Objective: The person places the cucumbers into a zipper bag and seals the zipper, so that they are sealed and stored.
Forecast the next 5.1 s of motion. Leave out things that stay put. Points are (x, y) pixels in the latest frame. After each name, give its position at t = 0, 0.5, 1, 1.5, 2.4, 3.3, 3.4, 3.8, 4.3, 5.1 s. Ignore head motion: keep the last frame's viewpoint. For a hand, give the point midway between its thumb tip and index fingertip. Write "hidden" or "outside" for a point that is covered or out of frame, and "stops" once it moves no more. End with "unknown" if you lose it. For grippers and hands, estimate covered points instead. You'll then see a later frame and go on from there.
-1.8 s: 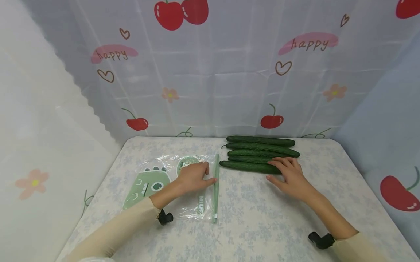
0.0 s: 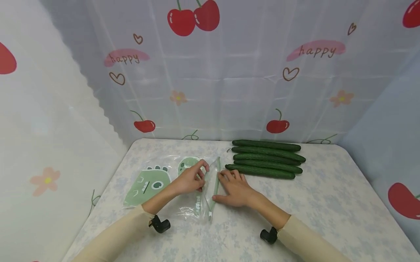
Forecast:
right hand: (217, 184) (217, 186) (217, 186) (218, 184) (268, 177) (289, 177) (289, 176) (291, 174) (292, 169) (293, 165)

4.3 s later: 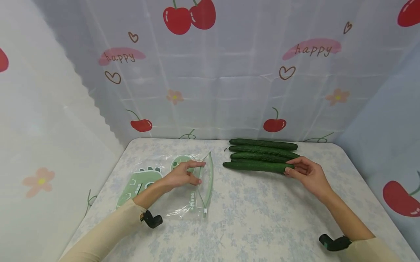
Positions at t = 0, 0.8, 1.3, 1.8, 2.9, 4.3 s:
clear zipper bag with green cartoon print: (167, 186) (167, 187) (167, 186) (170, 189) (177, 188) (187, 190)
long green cucumber: (259, 166) (256, 165) (246, 165) (237, 165) (218, 166) (202, 169)
left hand: (205, 172) (205, 173) (206, 174) (208, 175) (217, 175) (227, 178)
right hand: (289, 167) (289, 164) (278, 164) (267, 165) (245, 165) (231, 171)

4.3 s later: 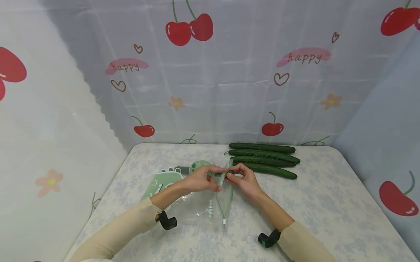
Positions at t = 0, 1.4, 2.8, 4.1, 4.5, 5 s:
right hand: (230, 173) (230, 176) (291, 174) (292, 170) (295, 170) (301, 173)

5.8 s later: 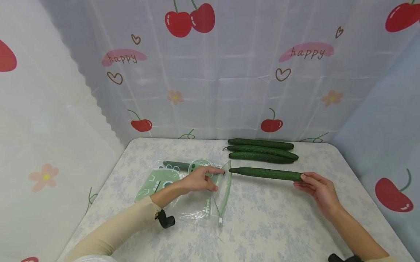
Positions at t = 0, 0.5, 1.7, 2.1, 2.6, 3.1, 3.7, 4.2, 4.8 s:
long green cucumber: (267, 173) (257, 178) (221, 177) (210, 177) (202, 175) (198, 175) (195, 173) stops
right hand: (302, 176) (289, 179) (251, 179) (240, 178) (232, 177) (226, 178) (227, 177) (225, 179) (240, 178)

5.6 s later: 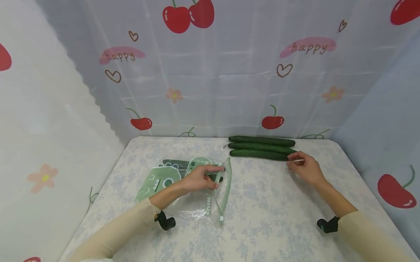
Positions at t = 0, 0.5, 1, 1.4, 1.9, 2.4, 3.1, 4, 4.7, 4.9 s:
long green cucumber: (262, 154) (261, 153) (261, 155) (262, 155) (262, 156) (266, 159) (270, 171) (260, 186) (234, 186) (228, 184)
right hand: (288, 160) (292, 159) (292, 160) (291, 162) (292, 164) (299, 165) (305, 178) (296, 192) (270, 190) (263, 188)

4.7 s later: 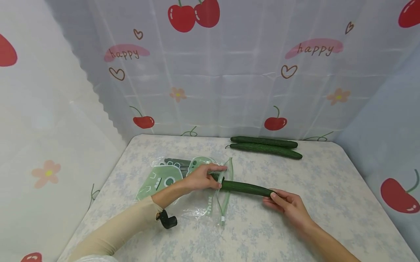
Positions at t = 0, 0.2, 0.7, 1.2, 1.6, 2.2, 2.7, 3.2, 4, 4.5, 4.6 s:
long green cucumber: (236, 186) (229, 185) (219, 183) (207, 181) (200, 181) (193, 181) stops
right hand: (272, 191) (265, 189) (253, 186) (238, 184) (229, 184) (223, 186) (235, 183) (273, 176) (298, 155) (296, 157) (296, 158)

